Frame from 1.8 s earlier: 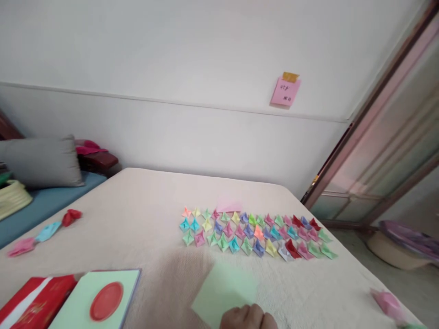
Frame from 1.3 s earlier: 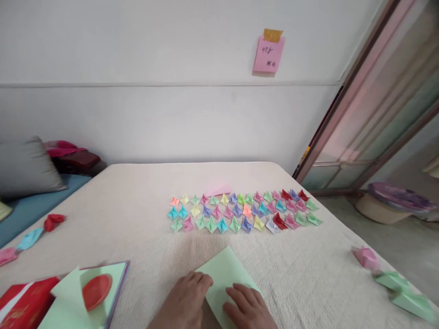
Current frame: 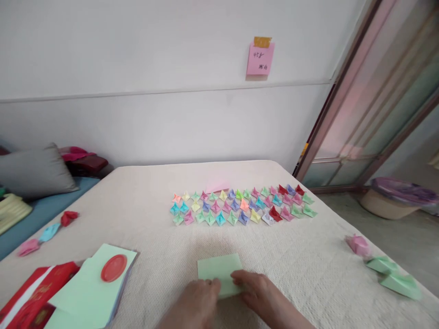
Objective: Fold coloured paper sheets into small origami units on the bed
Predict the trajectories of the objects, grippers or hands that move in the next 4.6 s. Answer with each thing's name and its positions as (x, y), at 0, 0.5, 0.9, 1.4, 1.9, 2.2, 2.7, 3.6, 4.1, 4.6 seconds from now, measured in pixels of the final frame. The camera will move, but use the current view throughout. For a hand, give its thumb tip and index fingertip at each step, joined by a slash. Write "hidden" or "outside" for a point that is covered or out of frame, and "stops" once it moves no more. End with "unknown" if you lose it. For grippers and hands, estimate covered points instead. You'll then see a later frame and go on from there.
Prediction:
left hand: (209, 302)/(218, 295) (195, 277)/(200, 258) (192, 280)/(196, 256) (194, 275)/(203, 268) (225, 309)/(233, 280) (222, 312)/(233, 281) (230, 314)/(232, 278) (223, 306)/(232, 278) (222, 302)/(233, 279) (218, 306)/(234, 278)
right hand: (252, 296)/(231, 279) (244, 272)/(235, 251) (245, 276)/(235, 257) (241, 272)/(234, 278) (240, 271)/(233, 278) (241, 270)/(234, 277) (242, 272)/(235, 274) (242, 271)/(236, 275) (245, 281)/(237, 281) (240, 286)/(230, 284)

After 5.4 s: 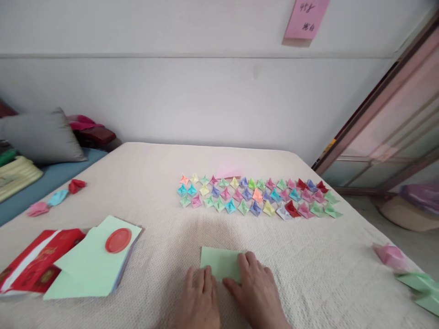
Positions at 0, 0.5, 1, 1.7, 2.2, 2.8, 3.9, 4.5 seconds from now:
light green origami paper sheet: (223, 264) (229, 266) (226, 266) (222, 256) (237, 268) (245, 272) (237, 267) (237, 265)
left hand: (219, 300)/(216, 277) (214, 272)/(214, 266) (193, 272)/(207, 271) (222, 270)/(227, 277) (221, 265)/(232, 257) (239, 280)/(244, 267) (227, 280)/(229, 284) (226, 271)/(232, 264)
right hand: (234, 276)/(237, 268) (256, 282)/(242, 268) (258, 288)/(242, 276) (240, 284)/(236, 294) (258, 272)/(244, 255) (260, 267)/(249, 264) (250, 271)/(248, 276) (252, 267)/(247, 267)

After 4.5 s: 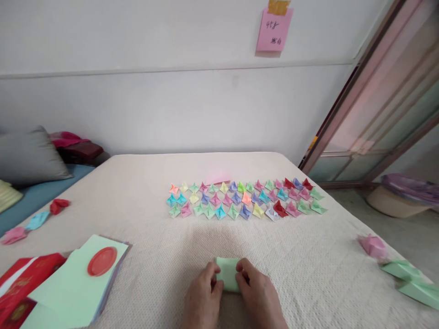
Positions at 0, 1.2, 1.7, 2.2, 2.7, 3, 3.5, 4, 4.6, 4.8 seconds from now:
left hand: (217, 281)/(222, 273) (214, 284)/(223, 276) (215, 288)/(223, 270) (214, 287)/(223, 270) (222, 292)/(229, 270) (221, 298)/(232, 273) (218, 306)/(232, 281) (228, 309)/(245, 289) (218, 287)/(224, 275) (224, 282)/(228, 274)
right hand: (243, 274)/(238, 275) (240, 271)/(234, 277) (239, 273)/(234, 278) (240, 273)/(234, 278) (240, 274)/(233, 278) (242, 274)/(235, 280) (242, 271)/(236, 281) (242, 273)/(232, 272) (246, 292)/(233, 275) (245, 290)/(234, 277)

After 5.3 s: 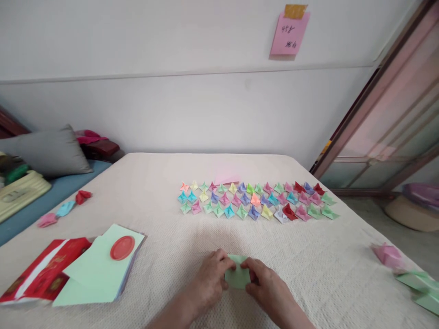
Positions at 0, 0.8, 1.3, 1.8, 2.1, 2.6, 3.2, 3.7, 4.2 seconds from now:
light green origami paper sheet: (237, 271) (236, 267) (231, 258) stops
left hand: (223, 284)/(237, 275) (227, 286)/(238, 285) (222, 282)/(227, 276) (224, 265)/(227, 273) (223, 264)/(227, 271) (221, 265)/(225, 270) (231, 280)/(237, 267) (247, 303)/(244, 281) (246, 313)/(244, 282)
right hand: (257, 289)/(242, 272) (256, 281)/(248, 274) (242, 278)/(243, 291) (247, 267)/(249, 270) (247, 266)/(247, 271) (246, 264)/(241, 271) stops

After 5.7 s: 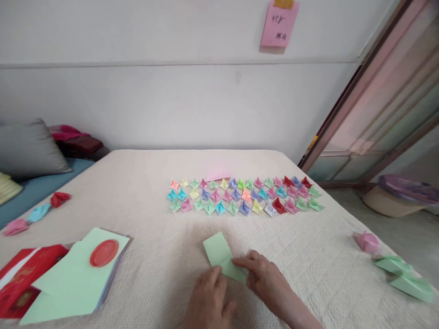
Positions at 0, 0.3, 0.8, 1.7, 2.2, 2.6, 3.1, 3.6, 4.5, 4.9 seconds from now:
light green origami paper sheet: (223, 256) (224, 257) (232, 258) (222, 269) (220, 266) stops
left hand: (228, 295)/(227, 279) (216, 268)/(217, 270) (208, 259)/(216, 257) (209, 276)/(219, 276) (208, 276)/(216, 273) (208, 277)/(216, 273) (206, 277)/(217, 273) (208, 276)/(217, 273) (215, 274)/(217, 272) (214, 275)/(216, 272)
right hand: (256, 275)/(231, 264) (255, 274)/(231, 264) (250, 267)/(244, 246) (235, 287)/(228, 294) (233, 270)/(231, 273) (233, 268)/(232, 273) (233, 267)/(232, 272) (234, 266)/(234, 272) (238, 266)/(242, 268) (234, 284)/(226, 277)

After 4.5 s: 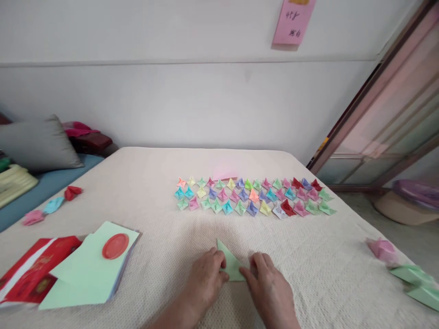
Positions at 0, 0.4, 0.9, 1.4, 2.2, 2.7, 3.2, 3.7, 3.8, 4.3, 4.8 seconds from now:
light green origami paper sheet: (230, 264) (230, 264) (233, 265) (232, 265) (231, 261) (241, 257) (242, 260) stops
left hand: (223, 273)/(225, 271) (222, 273)/(224, 271) (222, 273)/(225, 271) (216, 280)/(225, 273) (220, 257)/(219, 253) (233, 262)/(240, 259) (238, 258)/(235, 256) (238, 258)/(236, 248) (239, 258)/(237, 249) (241, 261)/(238, 255) (249, 274)/(241, 263)
right hand: (247, 266)/(251, 269) (242, 284)/(234, 277) (222, 315)/(238, 276) (231, 306)/(253, 275) (245, 273)/(239, 272) (251, 255)/(243, 245) (253, 255)/(244, 243) (249, 255)/(243, 244) (250, 255)/(243, 244) (251, 263)/(245, 251) (247, 262)/(245, 260)

